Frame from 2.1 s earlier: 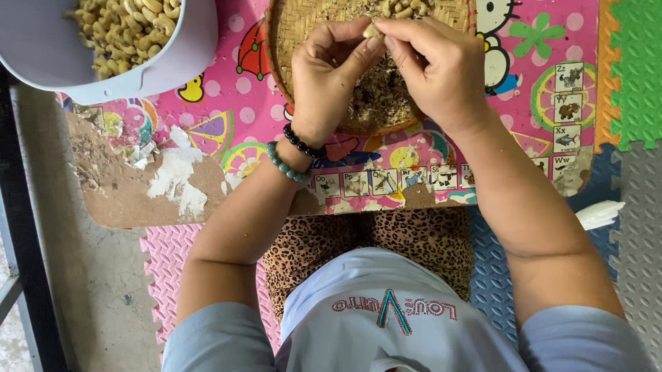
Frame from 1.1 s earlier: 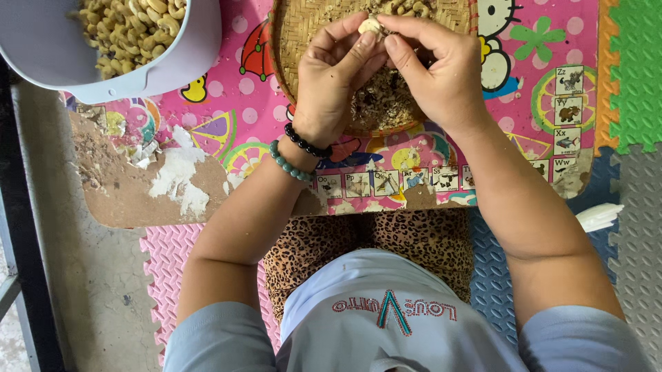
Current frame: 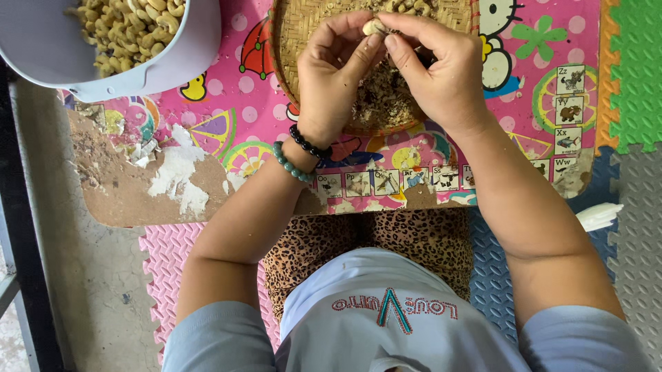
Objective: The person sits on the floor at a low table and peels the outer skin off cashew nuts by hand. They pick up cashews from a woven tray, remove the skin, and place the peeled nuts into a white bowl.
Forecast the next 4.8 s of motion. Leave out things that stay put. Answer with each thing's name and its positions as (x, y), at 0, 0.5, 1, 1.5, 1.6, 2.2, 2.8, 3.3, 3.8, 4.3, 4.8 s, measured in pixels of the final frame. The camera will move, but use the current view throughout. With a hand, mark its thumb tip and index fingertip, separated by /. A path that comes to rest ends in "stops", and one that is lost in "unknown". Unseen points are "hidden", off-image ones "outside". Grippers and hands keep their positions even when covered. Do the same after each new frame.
left hand: (376, 42)/(369, 20) (376, 40)/(367, 17) (373, 41)/(371, 19) (372, 40)/(375, 13) (371, 38)/(373, 9) (371, 40)/(360, 13) (371, 39)/(367, 13) (374, 43)/(377, 10) (375, 44)/(376, 17) (375, 42)/(383, 36) (369, 40)/(375, 18)

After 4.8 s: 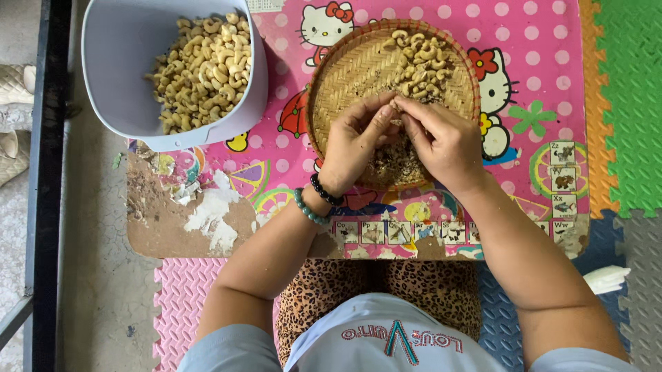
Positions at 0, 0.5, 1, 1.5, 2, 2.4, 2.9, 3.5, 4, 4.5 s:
right hand: (406, 116)/(399, 99) (415, 111)/(409, 90) (407, 117)/(403, 100) (408, 119)/(402, 96) (410, 110)/(399, 103) (413, 110)/(407, 91) (417, 110)/(408, 88) (411, 112)/(401, 98) stops

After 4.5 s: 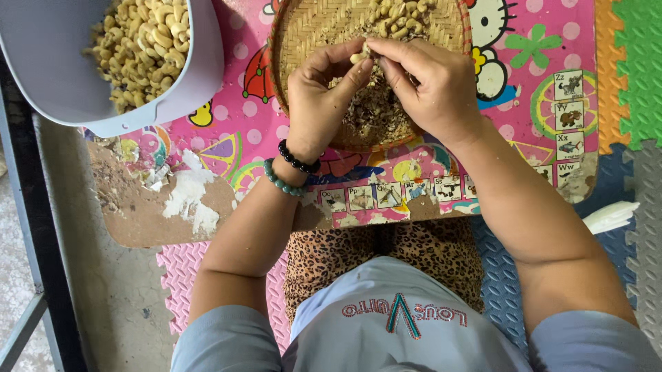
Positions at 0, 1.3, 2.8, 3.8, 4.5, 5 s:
small black-handled knife: hidden hidden (416, 70) (411, 74) (437, 45) (441, 31)
left hand: (368, 68)/(362, 46) (364, 68)/(369, 58) (362, 64)/(362, 48) (361, 64)/(357, 52) (143, 5)/(147, 10) (359, 8)/(376, 14)
right hand: (382, 57)/(371, 39) (387, 52)/(371, 33) (388, 50)/(377, 30) (382, 58)/(371, 42) (416, 39)/(416, 24) (419, 25)/(424, 5)

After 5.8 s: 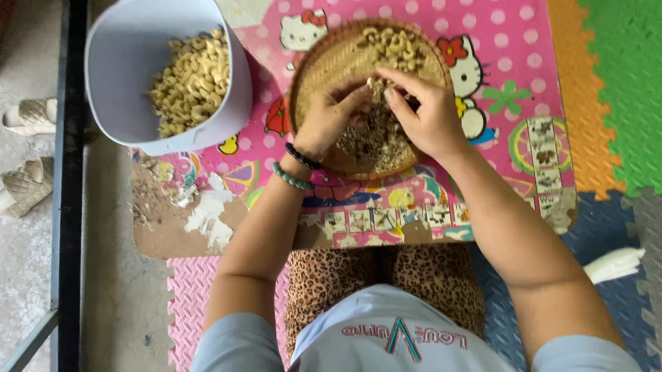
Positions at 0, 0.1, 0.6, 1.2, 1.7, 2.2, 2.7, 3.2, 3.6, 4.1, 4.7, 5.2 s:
cashew nut: (371, 83) (361, 78) (358, 78) (363, 86) (364, 86) (365, 84) (369, 86) (369, 88) (371, 91) (371, 89) (370, 87) (362, 82)
small black-handled knife: (411, 100) (418, 88) (409, 105) (404, 112) (402, 111) (408, 107) (407, 110) (406, 109) (405, 114) (407, 111) stops
left hand: (367, 92)/(374, 79) (357, 87)/(370, 75) (355, 91)/(357, 77) (362, 99)/(364, 82) (366, 97)/(365, 83) (362, 96)/(364, 80) (365, 99)/(369, 73) (365, 100)/(370, 74) (367, 101)/(372, 83) (366, 102)/(372, 83) (367, 100)/(372, 83) (362, 95)/(362, 75)
right hand: (388, 92)/(380, 70) (393, 73)/(390, 43) (385, 96)/(374, 82) (378, 104)/(370, 88) (380, 98)/(371, 85) (384, 94)/(375, 79) (381, 100)/(374, 81) (378, 102)/(375, 78) (382, 96)/(374, 78) (381, 100)/(376, 78) (390, 85)/(382, 75) (381, 99)/(373, 78)

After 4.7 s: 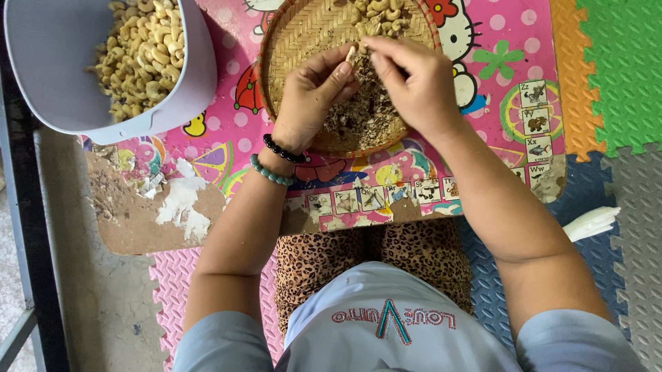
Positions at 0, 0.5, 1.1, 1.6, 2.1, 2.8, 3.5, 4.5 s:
left hand: (349, 70)/(353, 49) (343, 64)/(342, 40) (347, 68)/(348, 45) (349, 70)/(354, 54) (350, 70)/(354, 55) (349, 67)/(355, 59) (352, 70)/(345, 56) (357, 75)/(347, 68)
right hand: (374, 52)/(364, 39) (365, 69)/(354, 43) (361, 70)/(354, 39) (362, 68)/(354, 44) (366, 67)/(357, 42) (371, 61)/(361, 43) (376, 55)/(365, 37) (367, 63)/(357, 50)

